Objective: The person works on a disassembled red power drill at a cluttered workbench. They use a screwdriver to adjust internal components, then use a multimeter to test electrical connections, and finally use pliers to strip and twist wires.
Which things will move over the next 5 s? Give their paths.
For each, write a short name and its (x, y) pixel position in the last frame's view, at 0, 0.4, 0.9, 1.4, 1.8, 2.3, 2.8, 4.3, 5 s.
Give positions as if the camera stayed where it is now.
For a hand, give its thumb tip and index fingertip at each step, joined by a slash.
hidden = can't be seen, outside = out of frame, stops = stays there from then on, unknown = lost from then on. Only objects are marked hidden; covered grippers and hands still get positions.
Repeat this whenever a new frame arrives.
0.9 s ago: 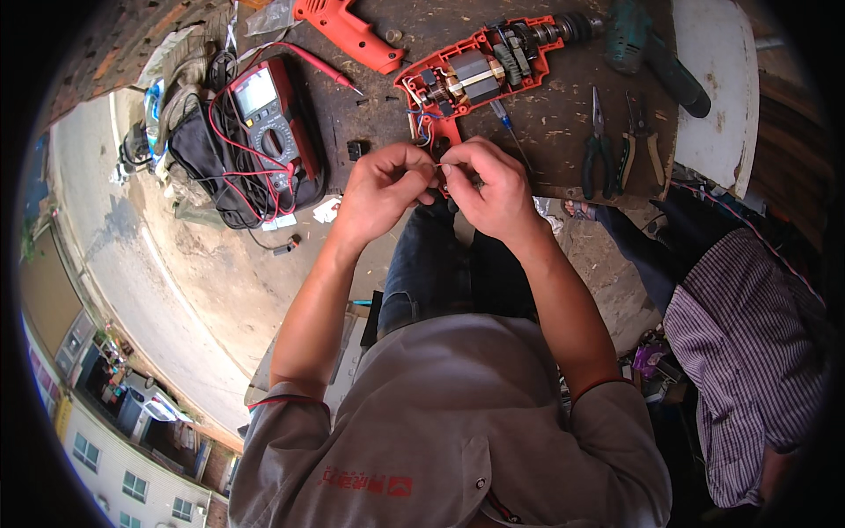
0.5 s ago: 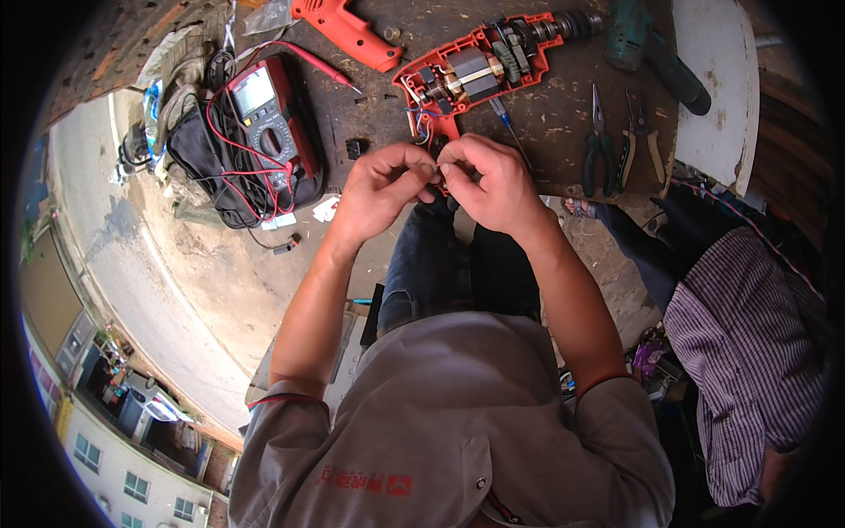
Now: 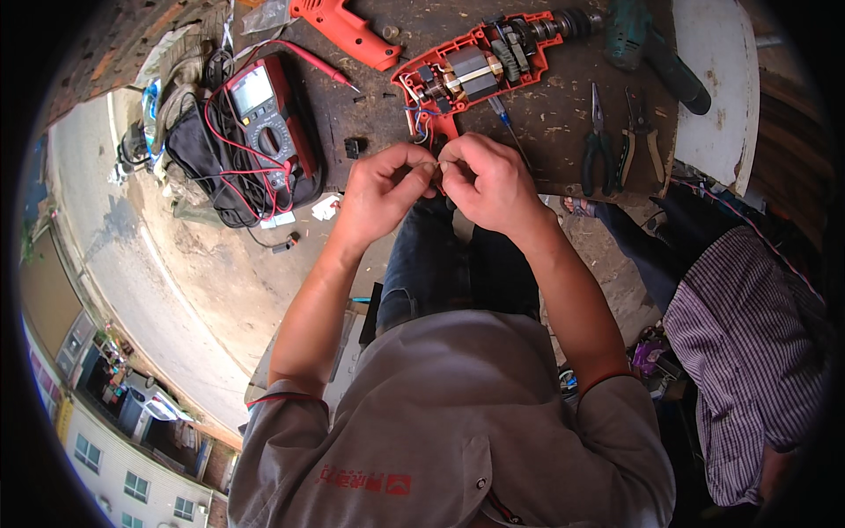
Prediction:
needle-nose pliers with dark green handles: (598, 139) (598, 139) (598, 139) (598, 139) (598, 139) (598, 139) (598, 139) (573, 173) (491, 221)
thin red drill wire: (437, 165) (437, 167) (437, 169) (436, 169) (438, 167) (439, 165) (439, 166) (451, 170) (455, 165)
left hand: (428, 168)/(434, 168) (428, 170)/(434, 172) (426, 172)/(431, 176) (427, 170)/(431, 175) (429, 170)/(432, 175) (428, 166)/(430, 173) (428, 166)/(432, 172) (438, 177)/(447, 182) (447, 184)/(447, 180)
right hand: (448, 167)/(451, 161) (448, 168)/(450, 164) (449, 169)/(449, 164) (448, 169)/(447, 163) (451, 169)/(446, 163) (455, 164)/(450, 159) (451, 166)/(451, 165) (557, 200)/(554, 202) (492, 255)/(495, 251)

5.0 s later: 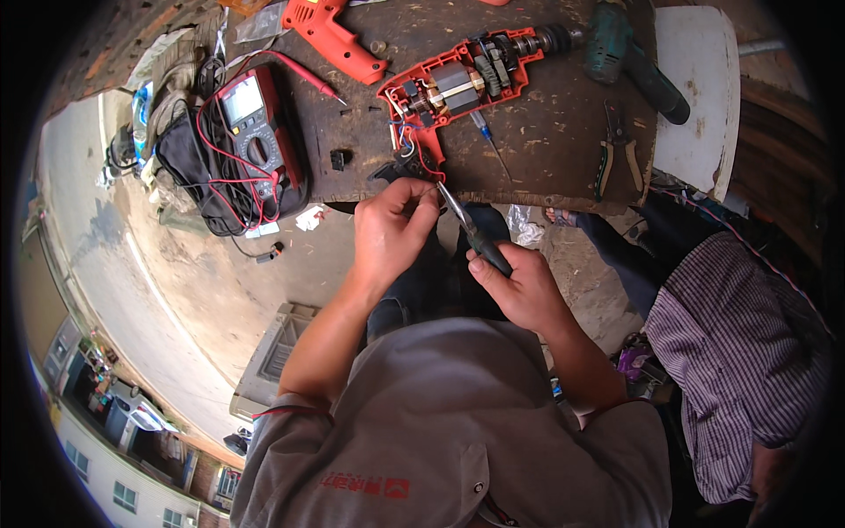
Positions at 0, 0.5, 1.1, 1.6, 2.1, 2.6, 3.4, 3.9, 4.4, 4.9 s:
needle-nose pliers with dark green handles: (471, 231) (470, 232) (469, 230) (465, 219) (458, 207) (457, 208) (456, 209) (580, 139) stops
thin red drill wire: (437, 177) (439, 176) (440, 174) (428, 171) (416, 161) (416, 160) (415, 159) (430, 172) (438, 138) (443, 135)
black trigger switch: (389, 172) (389, 172) (389, 172) (389, 172) (389, 172) (389, 172) (389, 172) (389, 172) (407, 170) (399, 159)
left hand: (429, 195)/(429, 191) (430, 199)/(429, 192) (434, 195)/(432, 190) (414, 178)/(426, 190) (411, 179)/(421, 186) (413, 183)/(421, 186) (411, 181)/(418, 186) (416, 190)/(422, 185) (417, 185)/(400, 138) (403, 174)/(391, 137)
right hand: (472, 264)/(475, 260) (469, 261)/(487, 268) (468, 261)/(477, 258) (468, 252)/(470, 242) (463, 241)/(464, 229) (460, 240)/(461, 238) (458, 242)/(459, 233) (558, 171)/(575, 156) (445, 146)/(447, 138) (450, 144)/(448, 148)

